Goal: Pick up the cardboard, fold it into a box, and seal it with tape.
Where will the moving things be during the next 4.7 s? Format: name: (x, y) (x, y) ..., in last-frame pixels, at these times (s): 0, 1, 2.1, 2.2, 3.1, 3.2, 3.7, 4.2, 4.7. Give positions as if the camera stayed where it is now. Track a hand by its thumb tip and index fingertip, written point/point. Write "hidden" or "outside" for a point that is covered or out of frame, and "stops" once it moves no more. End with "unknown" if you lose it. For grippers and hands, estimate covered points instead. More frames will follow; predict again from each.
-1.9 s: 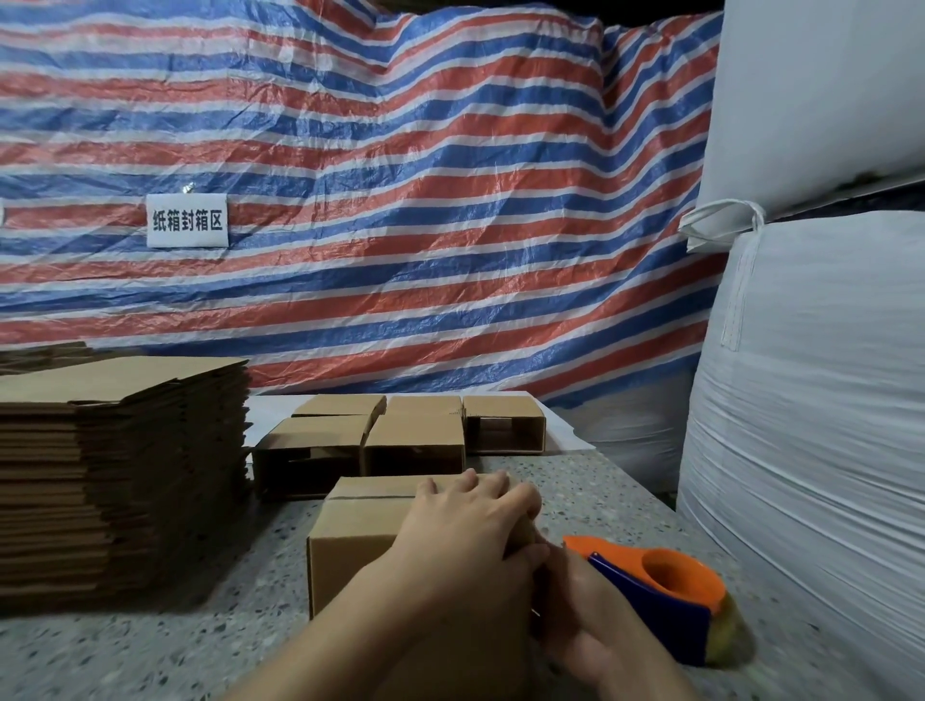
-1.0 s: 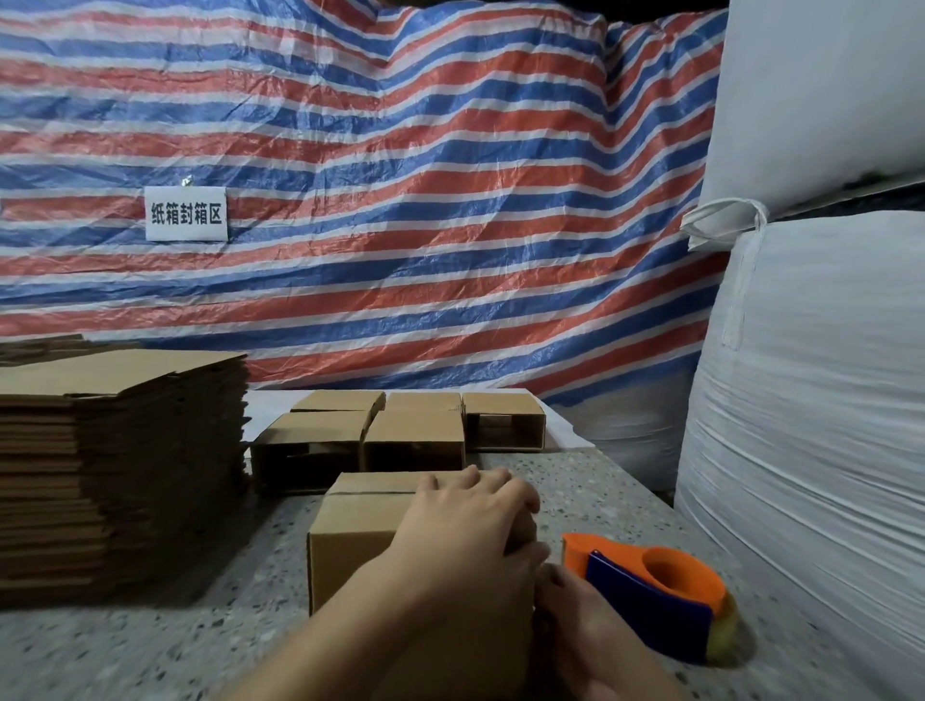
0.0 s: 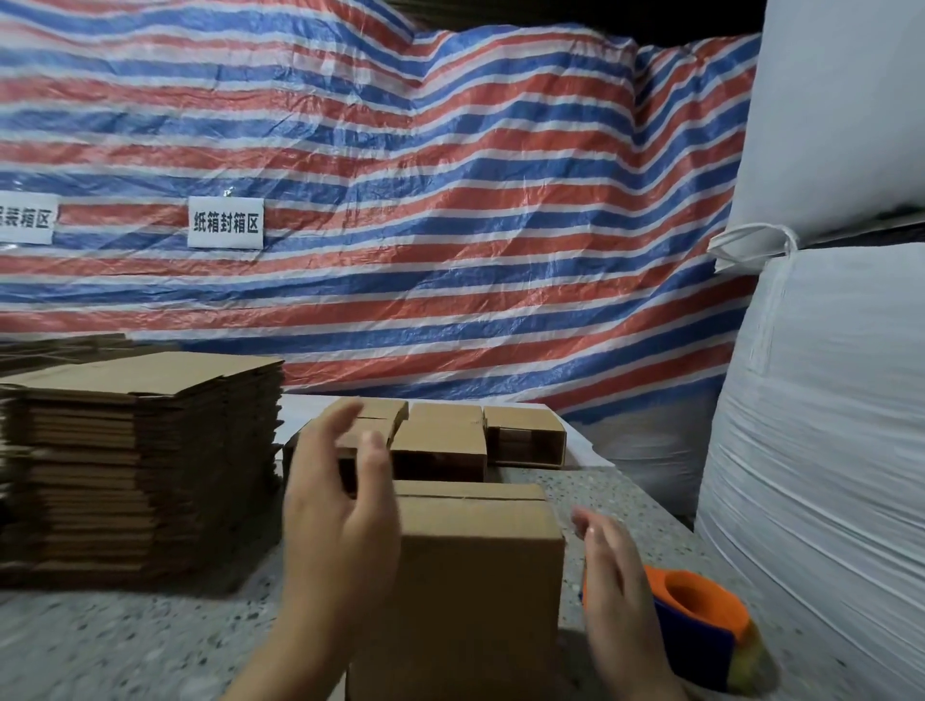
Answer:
brown cardboard box: (455, 593) (452, 593) (487, 510) (511, 466) (550, 455) (545, 459) (538, 463) (532, 447) (532, 447)
left hand: (375, 433)/(375, 403) (369, 546)/(375, 524) (416, 448)/(424, 461) (446, 417)/(453, 431) (503, 409)/(494, 426) (499, 412)/(489, 430) (507, 414)/(500, 434) (491, 388)/(488, 402) (332, 392)/(307, 479)
right hand: (590, 514)/(558, 502) (532, 570)/(538, 543) (567, 453)/(561, 519) (584, 416)/(574, 473) (579, 420)/(591, 432) (573, 421)/(586, 436) (573, 427)/(576, 443) (593, 400)/(599, 414) (488, 446)/(493, 481)

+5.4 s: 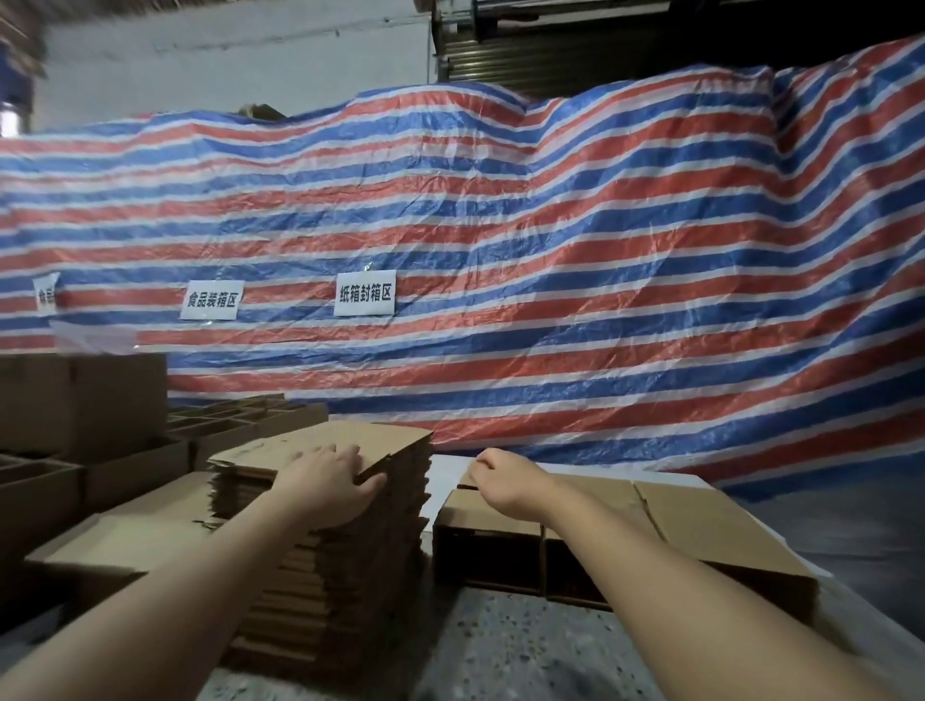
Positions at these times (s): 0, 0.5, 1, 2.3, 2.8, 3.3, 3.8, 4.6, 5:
brown cardboard box: (325, 445) (331, 446) (527, 402) outside outside outside outside outside outside
left hand: (386, 471)/(360, 450) (394, 442)/(393, 438) (484, 293)/(496, 306) (571, 567)/(584, 599) (574, 559)/(586, 584) (563, 571)/(643, 641) (560, 588)/(642, 642) (593, 592)/(651, 665) (596, 643)/(585, 606)
right hand: (471, 458)/(469, 468) (465, 450)/(479, 441) (688, 291)/(670, 324) (811, 591)/(809, 599) (823, 580)/(798, 591) (844, 605)/(781, 651) (822, 608)/(765, 627) (879, 651)/(773, 671) (882, 653)/(776, 667)

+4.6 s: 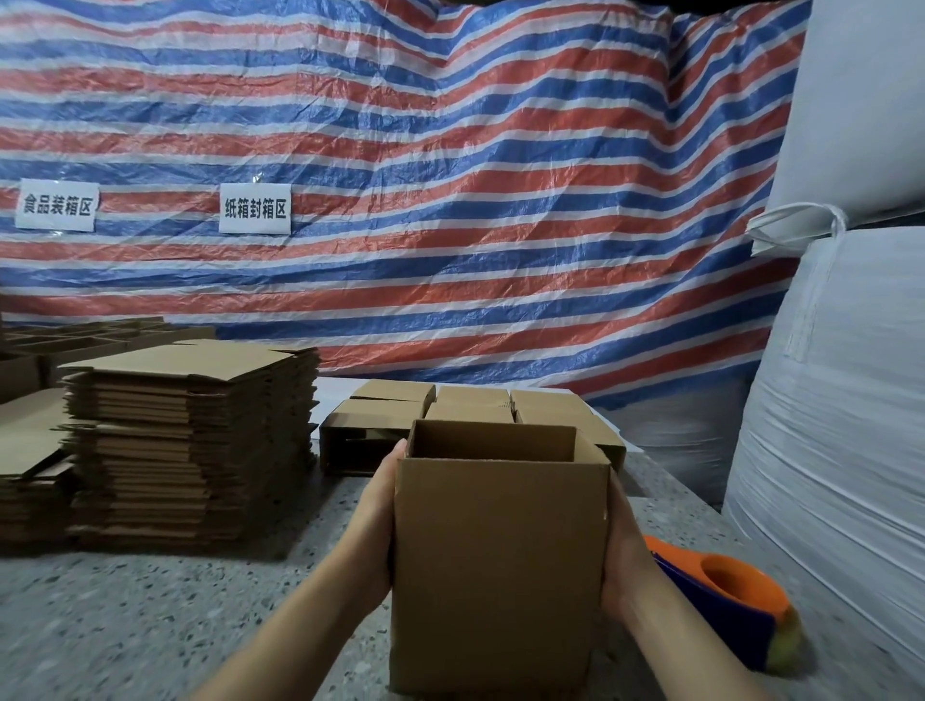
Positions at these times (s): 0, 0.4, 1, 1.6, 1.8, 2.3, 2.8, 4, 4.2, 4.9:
brown cardboard box: (499, 564) (498, 568) (498, 569) (497, 577) (496, 576) (499, 577) (499, 579) (501, 586) (498, 584) (504, 573)
orange and blue tape dispenser: (720, 604) (720, 604) (720, 604) (720, 604) (720, 604) (720, 604) (720, 604) (687, 584) (672, 513) (551, 412)
left hand: (424, 442)/(457, 481) (425, 477)/(419, 453) (381, 432)/(446, 459) (423, 468)/(444, 471) (421, 474)/(438, 479) (424, 470)/(410, 417) (419, 479)/(425, 481) (530, 507)/(518, 475) (531, 507)/(519, 471) (506, 473)/(509, 475)
right hand: (607, 460)/(544, 482) (608, 461)/(547, 480) (572, 477)/(565, 516) (574, 461)/(533, 487) (575, 454)/(529, 478) (564, 477)/(558, 436) (567, 480)/(549, 484) (644, 566)/(687, 592) (646, 480)/(678, 525) (534, 341)/(536, 398)

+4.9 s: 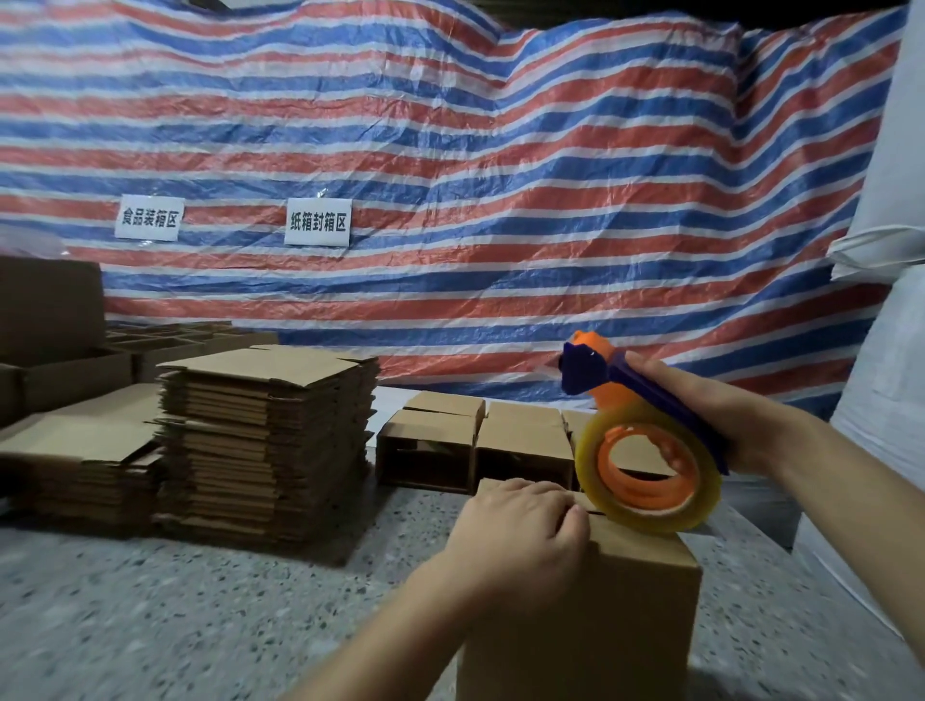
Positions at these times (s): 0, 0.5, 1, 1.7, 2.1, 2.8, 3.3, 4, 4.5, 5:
orange and blue tape dispenser: (640, 438) (634, 449) (629, 449) (679, 467) (655, 469) stops
left hand: (585, 499)/(583, 501) (488, 372)/(530, 426) (514, 414)/(535, 429) (466, 452)/(487, 458) (456, 463)/(461, 501) (469, 481)/(463, 533) (474, 485)/(460, 533) (477, 526)/(481, 549) (514, 506)/(485, 457) (521, 512)/(519, 494)
right hand: (622, 362)/(614, 421) (598, 378)/(601, 428) (582, 377)/(584, 418) (613, 400)/(634, 443) (571, 414)/(606, 445) (555, 420)/(597, 445) (556, 422)/(589, 449) (557, 423)/(591, 447) (558, 423)/(590, 447) (561, 422)/(609, 447)

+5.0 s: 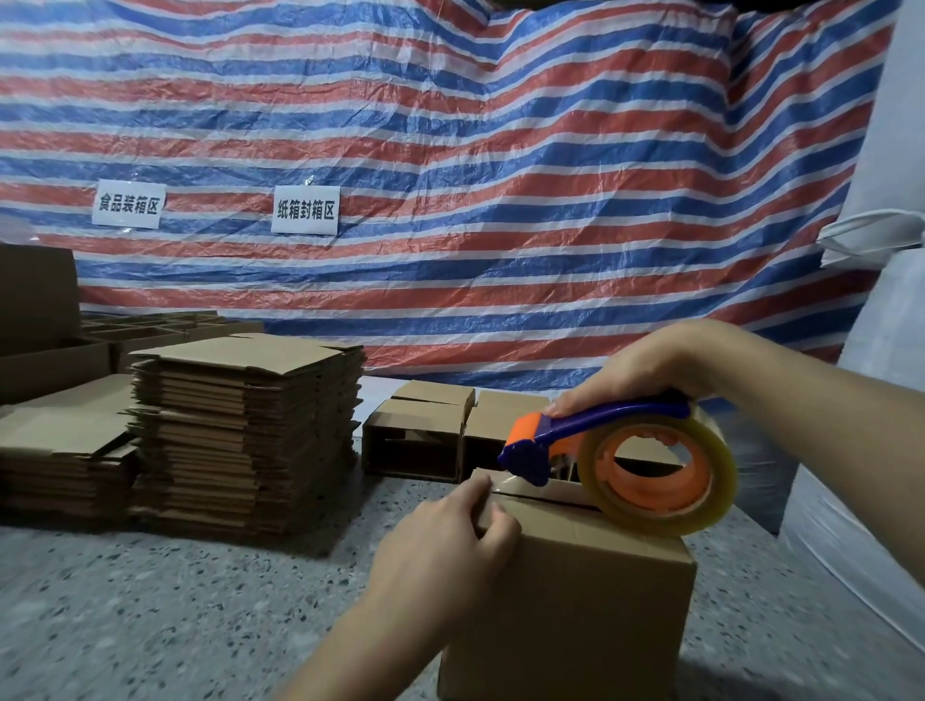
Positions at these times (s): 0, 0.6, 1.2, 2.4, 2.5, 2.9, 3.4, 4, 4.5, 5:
orange and blue tape dispenser: (632, 461) (754, 515) (803, 507) (870, 587) (833, 572) (752, 601) (800, 633) stops
left hand: (502, 500)/(501, 483) (518, 492)/(495, 497) (627, 565)/(572, 491) (704, 585)/(680, 504) (703, 584)/(682, 503) (703, 580)/(681, 500) (704, 580)/(677, 503) (708, 576)/(669, 475) (530, 460)/(505, 411) (481, 529)/(474, 497)
right hand: (543, 409)/(593, 434) (646, 454)/(696, 490) (692, 451)/(738, 489) (730, 540)/(825, 557) (693, 531)/(770, 542) (687, 586)/(743, 597) (745, 439)/(705, 451) (655, 484)/(599, 499) (725, 514)/(677, 509) (662, 573)/(632, 540)

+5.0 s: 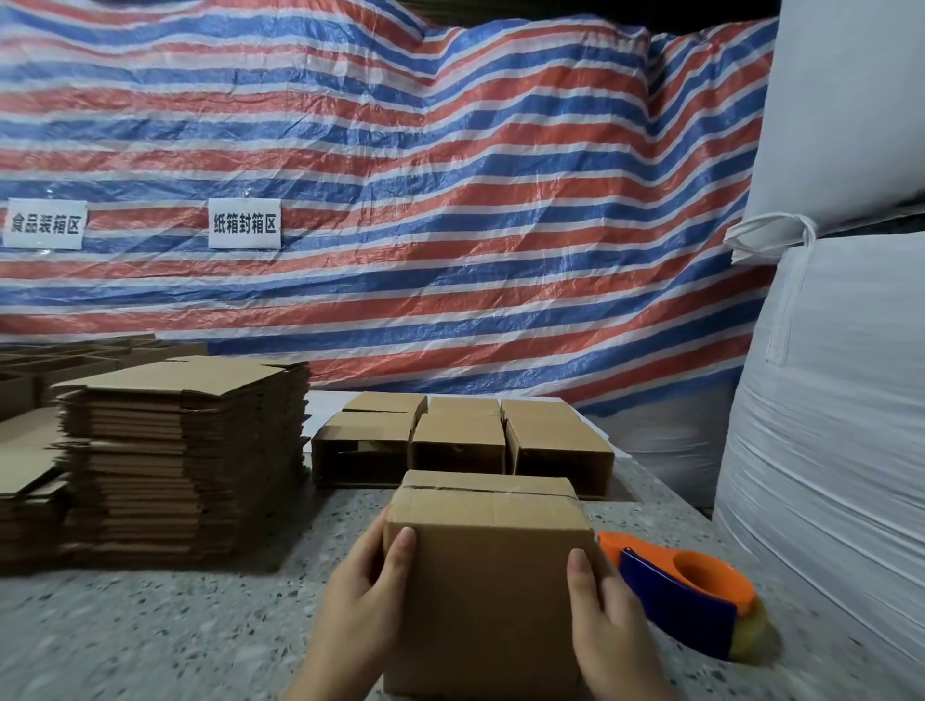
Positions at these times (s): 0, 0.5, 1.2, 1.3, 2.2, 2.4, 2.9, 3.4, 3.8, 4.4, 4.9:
brown cardboard box: (487, 587) (454, 545) (404, 576) (402, 578) (345, 488) (337, 491) stops
flat cardboard box blank: (181, 374) (181, 374) (181, 374) (181, 374) (181, 374) (181, 374) (186, 380) (256, 329) (380, 360) (460, 550) (458, 566)
left hand: (412, 524)/(409, 497) (381, 447)/(391, 482) (292, 491)/(306, 530) (304, 519)/(311, 536) (294, 455)/(291, 468) (296, 433)/(287, 435) (253, 406)/(232, 399) (239, 316)/(252, 300) (267, 232)/(294, 244) (357, 430)/(357, 437) (361, 447)/(341, 445)
right hand: (573, 546)/(554, 521) (519, 461)/(536, 531) (495, 508)/(498, 547) (481, 534)/(479, 552) (397, 465)/(393, 486) (405, 449)/(399, 477) (386, 383)/(395, 399) (398, 340)/(405, 360) (521, 221)/(508, 246) (536, 443)/(524, 430) (586, 424)/(520, 449)

